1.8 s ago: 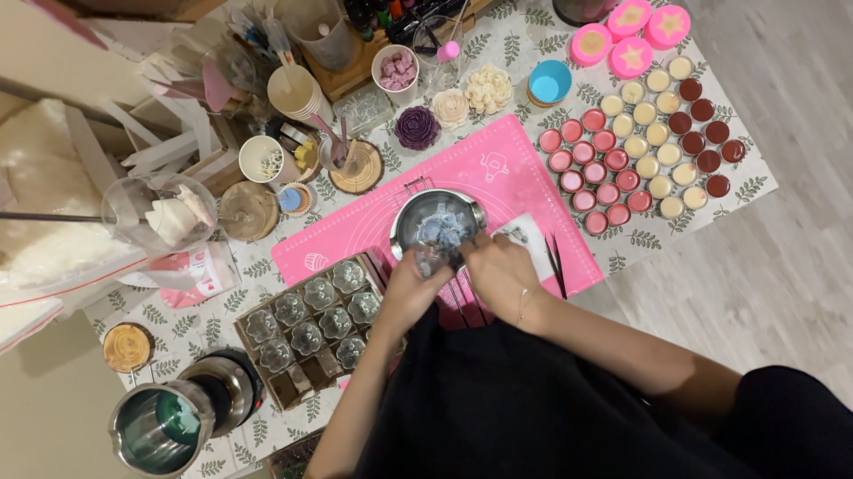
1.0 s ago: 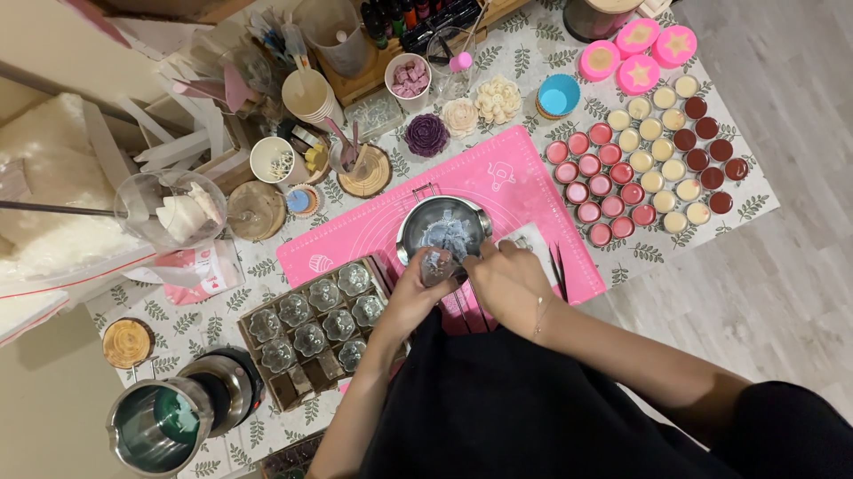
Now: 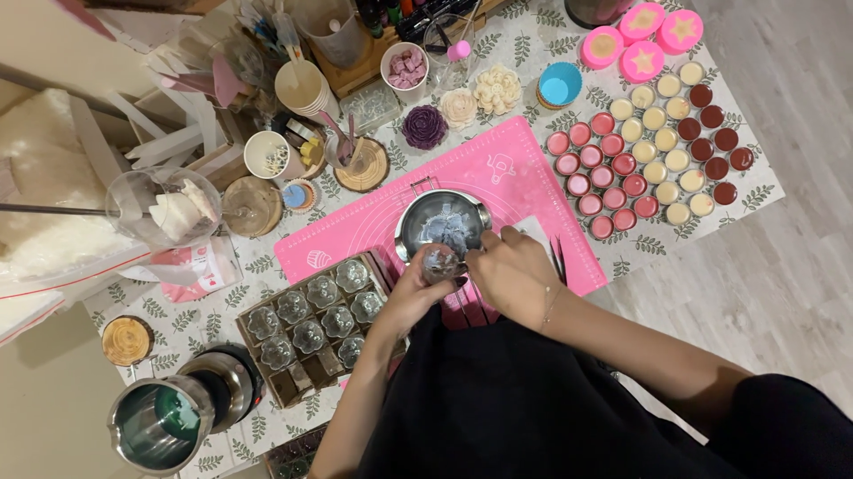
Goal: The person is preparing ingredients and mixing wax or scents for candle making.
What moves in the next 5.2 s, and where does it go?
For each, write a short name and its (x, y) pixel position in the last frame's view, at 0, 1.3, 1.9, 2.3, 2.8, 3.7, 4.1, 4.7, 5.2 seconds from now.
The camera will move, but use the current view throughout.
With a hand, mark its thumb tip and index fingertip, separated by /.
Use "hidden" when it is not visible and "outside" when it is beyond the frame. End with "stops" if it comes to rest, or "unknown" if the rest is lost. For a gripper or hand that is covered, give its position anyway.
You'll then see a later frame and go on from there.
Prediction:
small clear glass candle cup: (439, 262) (431, 264) (432, 264) (429, 267) (425, 264) (423, 283) (422, 290) (422, 290) hidden
gold spoon with white handle: hidden hidden hidden hidden (480, 237) (491, 234) (492, 219) (498, 214) (487, 226)
left hand: (454, 286)/(452, 252) (450, 279)/(445, 254) (450, 281)/(441, 254) (446, 280)/(434, 251) (445, 277)/(426, 252) (422, 288)/(412, 279) (482, 281)/(484, 261) (479, 267)/(477, 253) (421, 246)/(395, 218)
right hand: (478, 270)/(487, 271) (473, 266)/(482, 268) (473, 266)/(480, 266) (478, 262)/(481, 258) (486, 241)/(490, 236) (505, 237)/(497, 235) (505, 223)/(498, 218) (517, 222)/(511, 214) (504, 232)/(496, 223)

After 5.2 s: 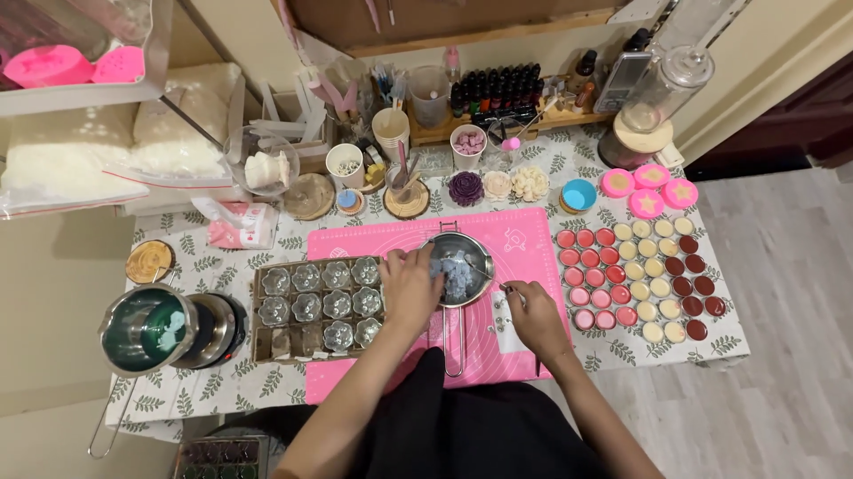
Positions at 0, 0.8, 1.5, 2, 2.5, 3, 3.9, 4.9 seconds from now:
gold spoon with white handle: (498, 285) (478, 311) (435, 302) (427, 299) (427, 299) (432, 298) (427, 292) (434, 294)
thin dark metal stirring spoon: hidden hidden hidden hidden hidden (444, 155) (481, 289) (482, 278)
left hand: (440, 278)/(429, 247) (470, 310)/(474, 303) (434, 307)/(439, 299) (431, 311)/(435, 298) (434, 312)/(436, 299) (432, 309)/(436, 295) (425, 297)/(428, 298) (431, 301)/(431, 298)
right hand: (511, 294)/(507, 286) (479, 324)/(479, 306) (450, 194)/(452, 185) (420, 155)/(423, 155) (414, 169)/(417, 174) (449, 145)/(444, 146) (497, 300)/(488, 290) (496, 300)/(493, 285)

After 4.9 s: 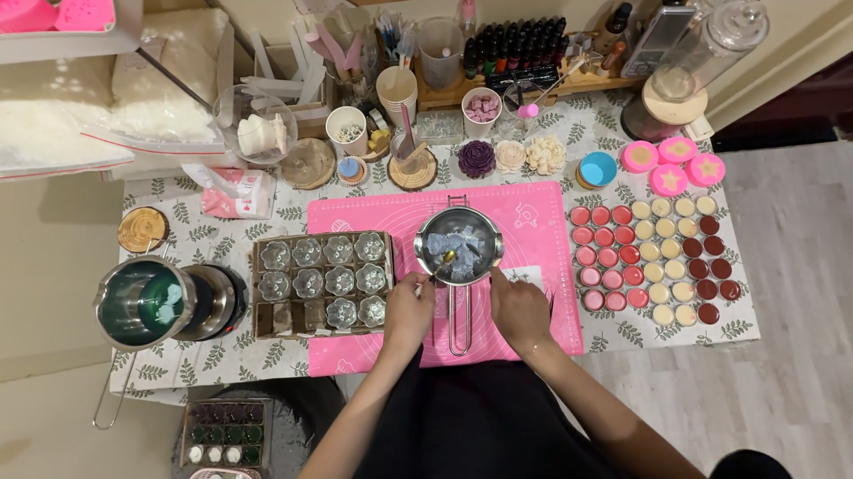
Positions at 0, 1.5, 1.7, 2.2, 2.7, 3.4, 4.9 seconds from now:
gold spoon with white handle: (432, 275) (432, 287) (431, 285) (419, 278) (355, 261) hidden (372, 134)
thin dark metal stirring spoon: (482, 261) (482, 256) (481, 261) (486, 241) (420, 145) hidden hidden
left hand: (428, 284)/(428, 280) (422, 287)/(432, 285) (422, 287)/(432, 286) (412, 282)/(423, 282) (348, 282)/(354, 269) (394, 136)/(392, 132) outside
right hand: (496, 285)/(493, 268) (494, 283)/(493, 266) (494, 288)/(490, 271) (494, 253)/(494, 246) (425, 147)/(430, 149) (513, 302)/(514, 298) (436, 134)/(440, 141)

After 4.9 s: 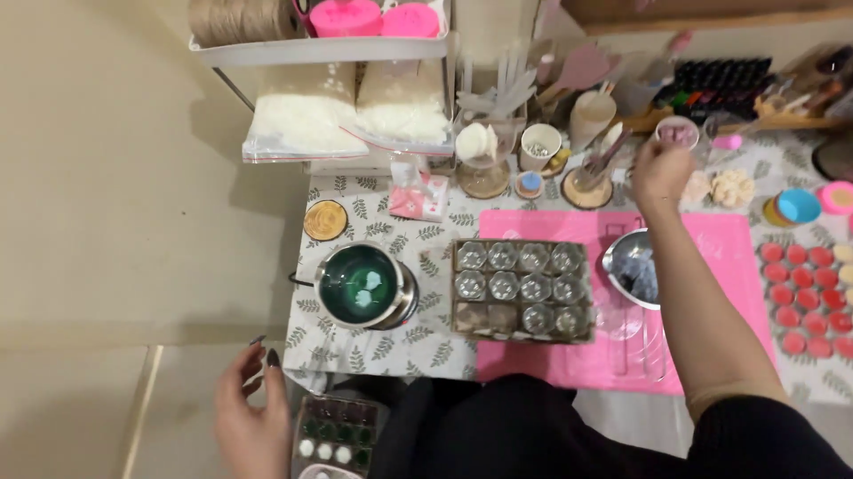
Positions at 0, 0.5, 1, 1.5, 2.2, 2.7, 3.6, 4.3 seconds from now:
thin dark metal stirring spoon: hidden (412, 273) (352, 289) (363, 269) (343, 281) (345, 268) (361, 254) (356, 268)
left hand: (274, 367)/(253, 348) (298, 355)/(268, 329) (315, 376)/(290, 336) (316, 360)/(293, 325) (343, 366)/(342, 359) (342, 351)/(336, 356) (347, 349)/(327, 366) (347, 349)/(328, 366)
right hand: (648, 148)/(646, 156) (447, 262)/(448, 256) (353, 287)/(359, 281) (367, 263)/(368, 258) (346, 275)/(344, 268) (348, 265)/(348, 258) (363, 251)/(364, 247) (355, 261)/(361, 261)

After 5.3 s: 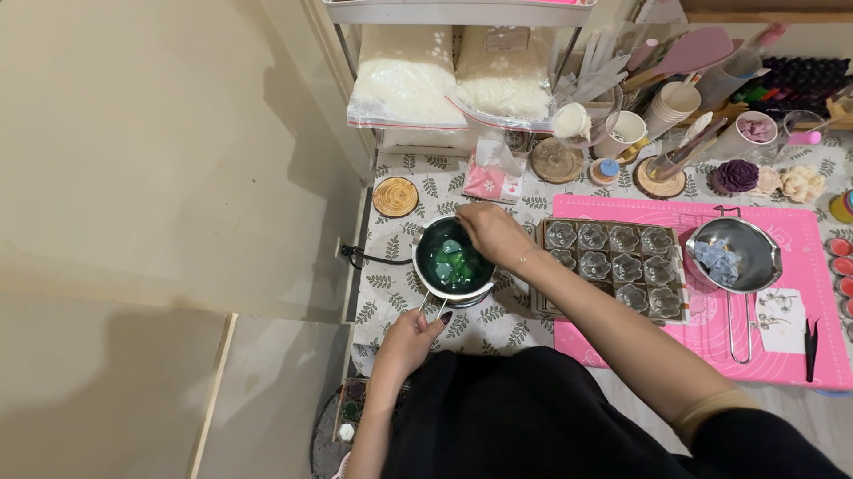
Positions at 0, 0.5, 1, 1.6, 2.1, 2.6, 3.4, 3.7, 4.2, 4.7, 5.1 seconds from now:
thin dark metal stirring spoon: (457, 225) (454, 226) (453, 227) (450, 240) (457, 243) (458, 236) (446, 235) (464, 225) (466, 226) (463, 233) (460, 233)
right hand: (460, 220)/(460, 218) (452, 220)/(454, 219) (457, 216)/(454, 212) (451, 229)/(446, 227) (458, 226)/(453, 231) (462, 227)/(459, 224) (444, 226)/(444, 229) (463, 214)/(466, 216) (466, 213)/(466, 212) (464, 218)/(465, 224) (463, 216)/(464, 223)

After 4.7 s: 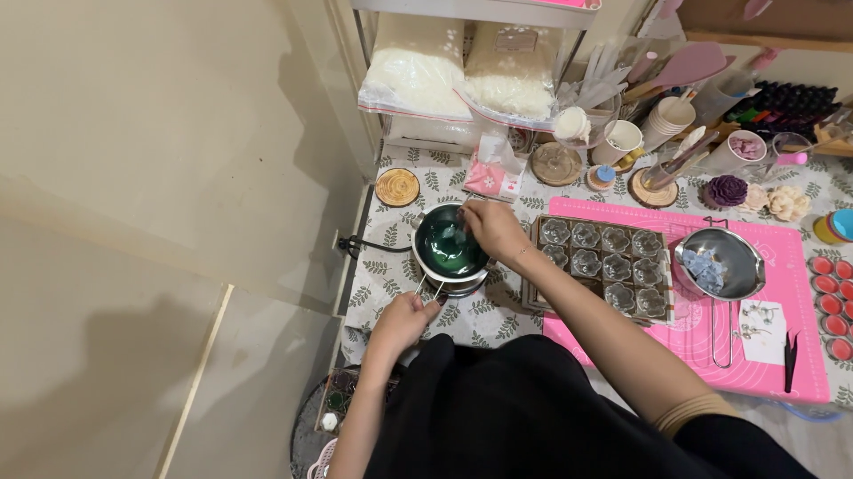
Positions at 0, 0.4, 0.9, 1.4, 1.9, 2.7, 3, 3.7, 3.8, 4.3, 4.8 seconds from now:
right hand: (464, 211)/(464, 218) (464, 210)/(464, 216) (461, 221)/(453, 226) (463, 218)/(460, 223) (462, 218)/(463, 219) (451, 223)/(448, 219) (460, 214)/(461, 212) (450, 216)/(447, 216) (448, 226)/(447, 226) (458, 212)/(455, 214) (463, 210)/(462, 209)

